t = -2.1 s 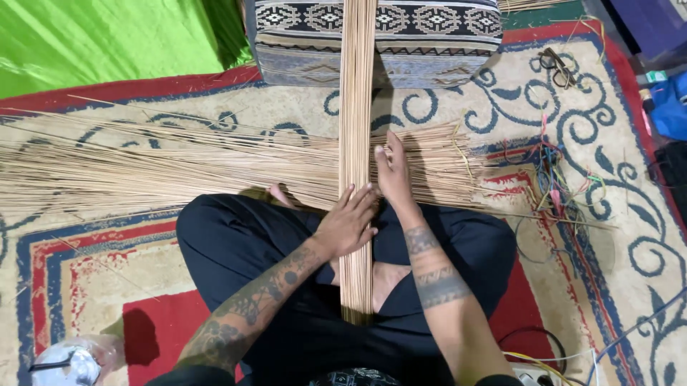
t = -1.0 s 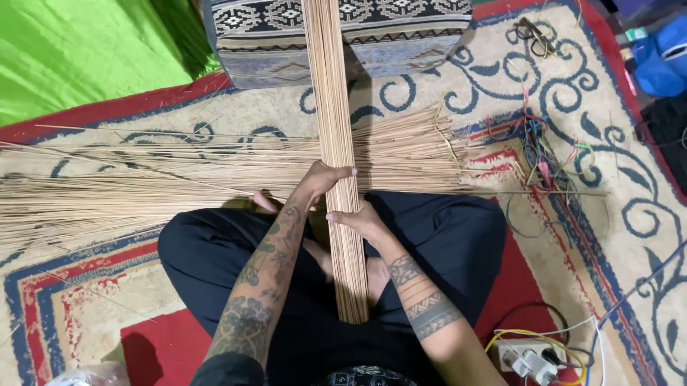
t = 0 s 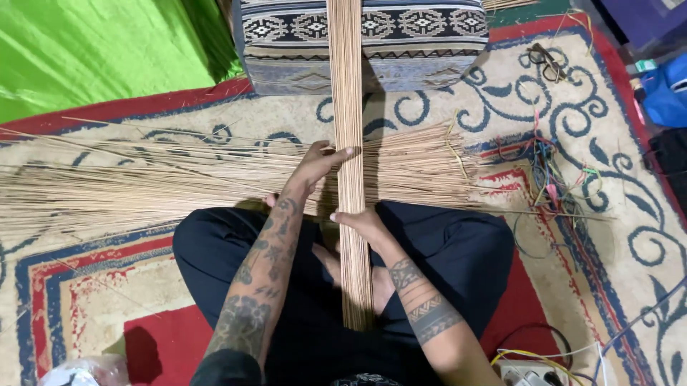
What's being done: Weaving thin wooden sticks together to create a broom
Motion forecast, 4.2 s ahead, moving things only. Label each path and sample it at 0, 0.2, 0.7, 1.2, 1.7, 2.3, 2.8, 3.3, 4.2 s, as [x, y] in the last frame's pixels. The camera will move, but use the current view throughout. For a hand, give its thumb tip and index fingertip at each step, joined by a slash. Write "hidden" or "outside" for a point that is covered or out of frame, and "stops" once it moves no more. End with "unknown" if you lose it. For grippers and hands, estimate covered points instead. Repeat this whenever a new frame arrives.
single thin wooden stick: hidden hidden hidden hidden hidden hidden hidden [386, 162] [377, 193]
left hand: [353, 150]/[326, 145] [369, 161]/[345, 158] [375, 248]/[356, 225] [364, 150]/[342, 113] [364, 178]/[369, 158] [362, 181]/[367, 159] [362, 181]/[366, 157] [363, 193]/[366, 166] [374, 210]/[371, 180]
right hand: [319, 215]/[336, 216] [319, 230]/[349, 221] [328, 168]/[360, 157] [333, 209]/[356, 193] [322, 297]/[316, 254] [388, 196]/[389, 189] [575, 180]/[574, 176] [392, 169]/[387, 165] [385, 188]/[386, 185]

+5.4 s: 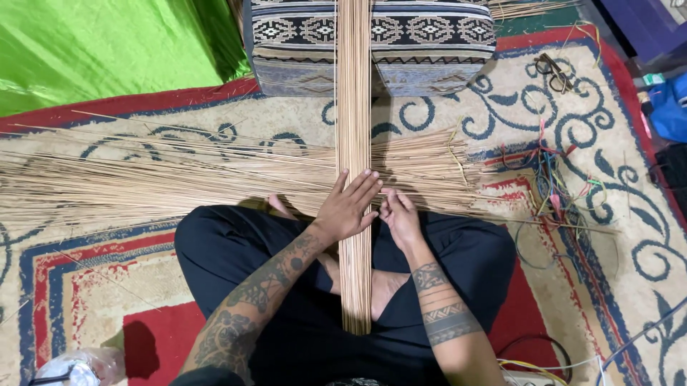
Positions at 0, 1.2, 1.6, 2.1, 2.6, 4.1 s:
single thin wooden stick: [381, 192] [376, 191] [378, 191] [384, 192] [392, 199] [341, 239]
left hand: [378, 215]/[382, 183] [378, 215]/[380, 181] [380, 216]/[383, 182] [379, 215]/[381, 181] [376, 217]/[378, 185] [290, 229]/[290, 220]
right hand: [391, 189]/[382, 188] [389, 190]/[383, 189] [390, 191]/[384, 188] [400, 184]/[391, 185] [429, 188]/[422, 181] [397, 238]/[388, 230]

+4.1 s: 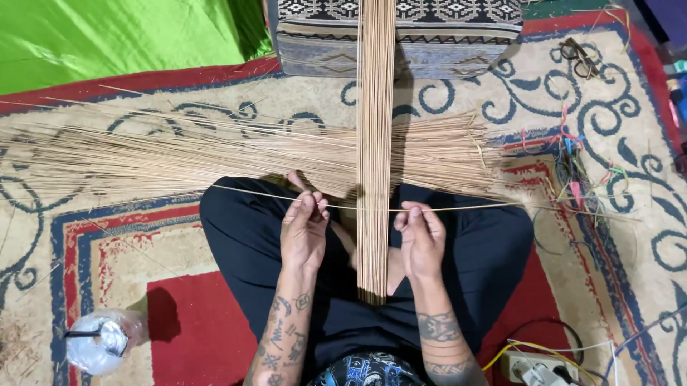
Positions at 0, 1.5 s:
left hand: [309, 198]/[309, 190] [249, 194]/[249, 184]
right hand: [415, 209]/[407, 201] [449, 210]/[444, 200]

